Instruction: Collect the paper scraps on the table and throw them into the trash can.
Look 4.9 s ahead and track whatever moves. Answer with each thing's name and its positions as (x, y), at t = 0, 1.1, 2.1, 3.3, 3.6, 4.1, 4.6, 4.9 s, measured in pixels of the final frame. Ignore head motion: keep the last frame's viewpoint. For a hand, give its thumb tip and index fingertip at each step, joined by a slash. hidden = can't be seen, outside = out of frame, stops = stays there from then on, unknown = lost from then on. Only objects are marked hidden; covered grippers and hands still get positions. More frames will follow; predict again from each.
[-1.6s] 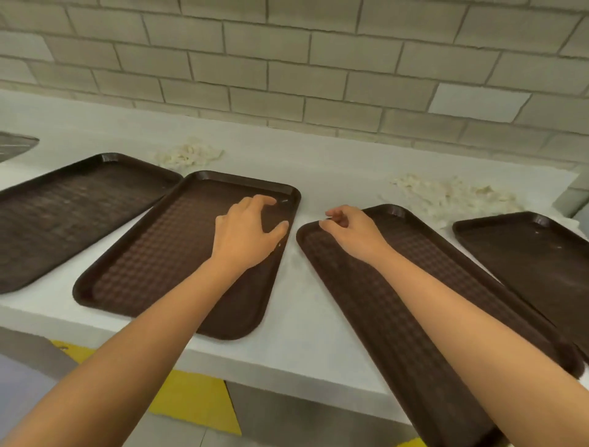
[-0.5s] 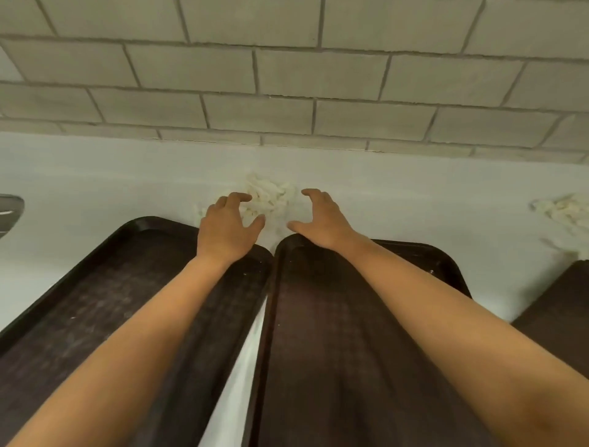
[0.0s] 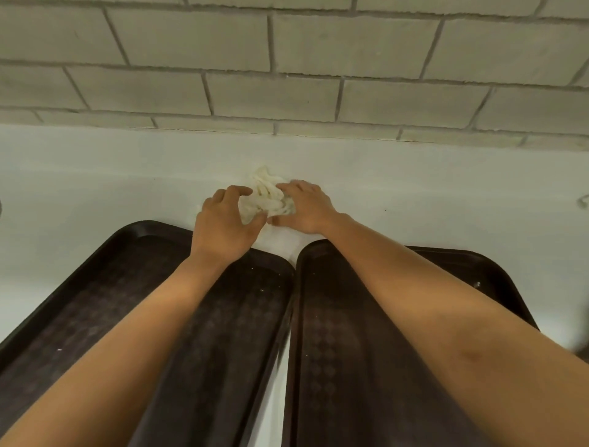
bunch of white paper scraps: (274, 199) (335, 195) (345, 202) (459, 230) (568, 293) outside outside hidden
bunch of white paper scraps: (248, 205) (285, 197) (296, 199) (408, 220) (487, 278) outside outside hidden
left hand: (264, 210)/(248, 189) (304, 204)/(282, 173) (313, 189)/(297, 191) (446, 208)/(434, 212) (571, 285)/(547, 287) outside unknown
right hand: (267, 220)/(279, 183) (326, 184)/(351, 197) (348, 194)/(360, 202) (468, 224)/(498, 245) (584, 291)/outside outside unknown

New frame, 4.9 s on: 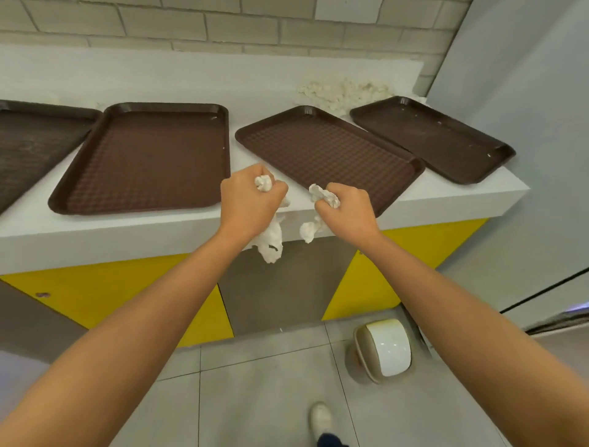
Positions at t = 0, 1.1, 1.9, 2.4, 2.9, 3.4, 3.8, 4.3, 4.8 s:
bunch of white paper scraps: (320, 203) (448, 308) (431, 339) (405, 363) (391, 362) hidden hidden hidden hidden
bunch of white paper scraps: (270, 221) (416, 331) (402, 349) (390, 358) (386, 357) (398, 349) (401, 354) hidden hidden
white trash can swing lid: (389, 347) (389, 347) (389, 347) (389, 347) (386, 332) (385, 332) (386, 333) (386, 331) (389, 339)
left hand: (277, 182)/(271, 193) (409, 302)/(410, 308) (394, 328)/(397, 332) (382, 341)/(382, 344) (376, 342)/(380, 345) (387, 333)/(390, 338) (403, 345)/(400, 349) (402, 367)/(397, 358) (398, 370)/(399, 363)
right hand: (325, 201)/(336, 210) (446, 308)/(463, 314) (430, 337)/(433, 341) (405, 361)/(401, 359) (388, 351)/(390, 359) (398, 355)/(395, 357) (403, 349)/(397, 354) (409, 349)/(401, 355) (412, 347)/(405, 355)

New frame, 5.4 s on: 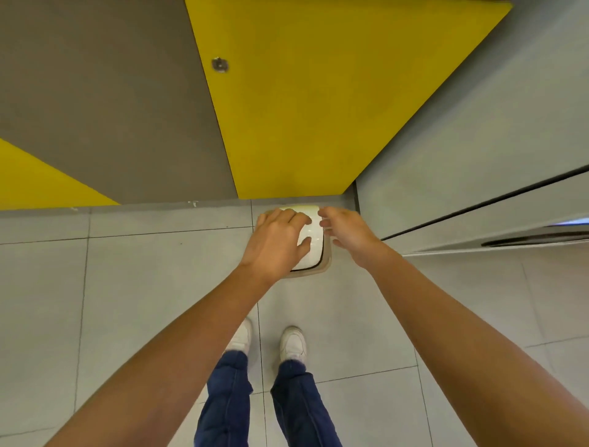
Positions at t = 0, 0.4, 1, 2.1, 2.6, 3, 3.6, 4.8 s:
left hand: (305, 237)/(304, 220) (313, 184)/(304, 146) unknown
right hand: (321, 209)/(316, 215) (338, 154)/(335, 145) unknown

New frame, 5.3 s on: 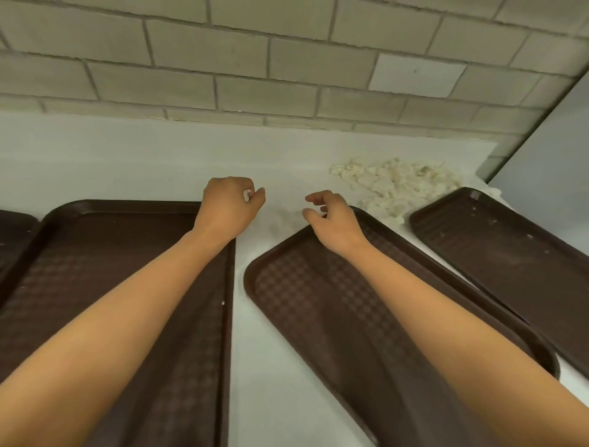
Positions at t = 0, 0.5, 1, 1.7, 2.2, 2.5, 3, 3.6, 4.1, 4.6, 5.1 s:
small bunch of white paper scraps: (247, 194) (293, 186) (309, 194) (310, 202) (308, 203) (312, 204) (322, 222) (375, 271) (495, 410) outside outside
strip of white paper scraps: (341, 198) (341, 198) (341, 198) (352, 196) (357, 187) (356, 200) (360, 222) (425, 277) (537, 393) outside outside
left hand: (260, 185)/(248, 206) (305, 179)/(295, 195) (320, 187)/(310, 202) (320, 195)/(315, 210) (319, 195)/(311, 212) (324, 196)/(315, 215) (336, 212)/(324, 233) (389, 246)/(372, 274) (500, 362)/(484, 395) outside outside
right hand: (305, 207)/(305, 196) (359, 204)/(364, 191) (347, 199)/(373, 192) (350, 196)/(354, 200) (346, 176)/(360, 191) (345, 177)/(363, 201) (351, 206)/(375, 236) (408, 258)/(441, 300) (513, 365)/(555, 421) outside outside

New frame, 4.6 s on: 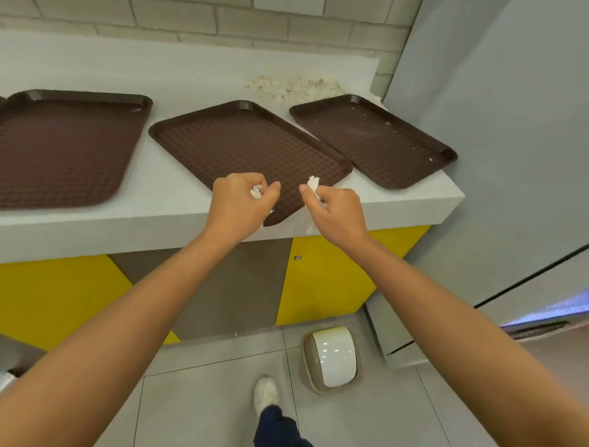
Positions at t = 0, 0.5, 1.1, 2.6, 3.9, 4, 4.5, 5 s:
small bunch of white paper scraps: (257, 193) (327, 275) (345, 334) (312, 365) hidden hidden hidden hidden
strip of white paper scraps: (314, 189) (363, 272) (376, 324) (332, 371) hidden hidden hidden hidden
white trash can swing lid: (335, 357) (335, 357) (335, 357) (336, 341) (332, 342) (332, 341) (337, 352) (350, 360)
left hand: (275, 179)/(265, 203) (345, 265)/(332, 288) (349, 328)/(350, 342) (318, 360)/(315, 372) (335, 382)/(343, 370) (338, 381)/(343, 368) (345, 378)/(345, 372) (355, 337)/(346, 319)
right hand: (303, 184)/(322, 214) (352, 261)/(365, 290) (365, 323)/(383, 340) (332, 358)/(333, 361) (349, 355)/(344, 360) (349, 356)/(344, 361) (353, 357)/(348, 363) (360, 322)/(352, 325)

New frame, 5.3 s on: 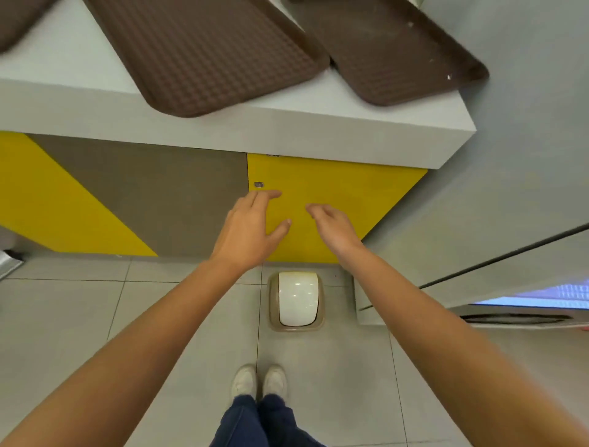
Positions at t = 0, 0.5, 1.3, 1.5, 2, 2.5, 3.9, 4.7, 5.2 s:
left hand: (289, 219)/(279, 191) (239, 102)/(219, 41) outside outside outside outside outside outside outside
right hand: (307, 204)/(302, 203) (269, 78)/(282, 63) outside outside outside outside outside outside outside

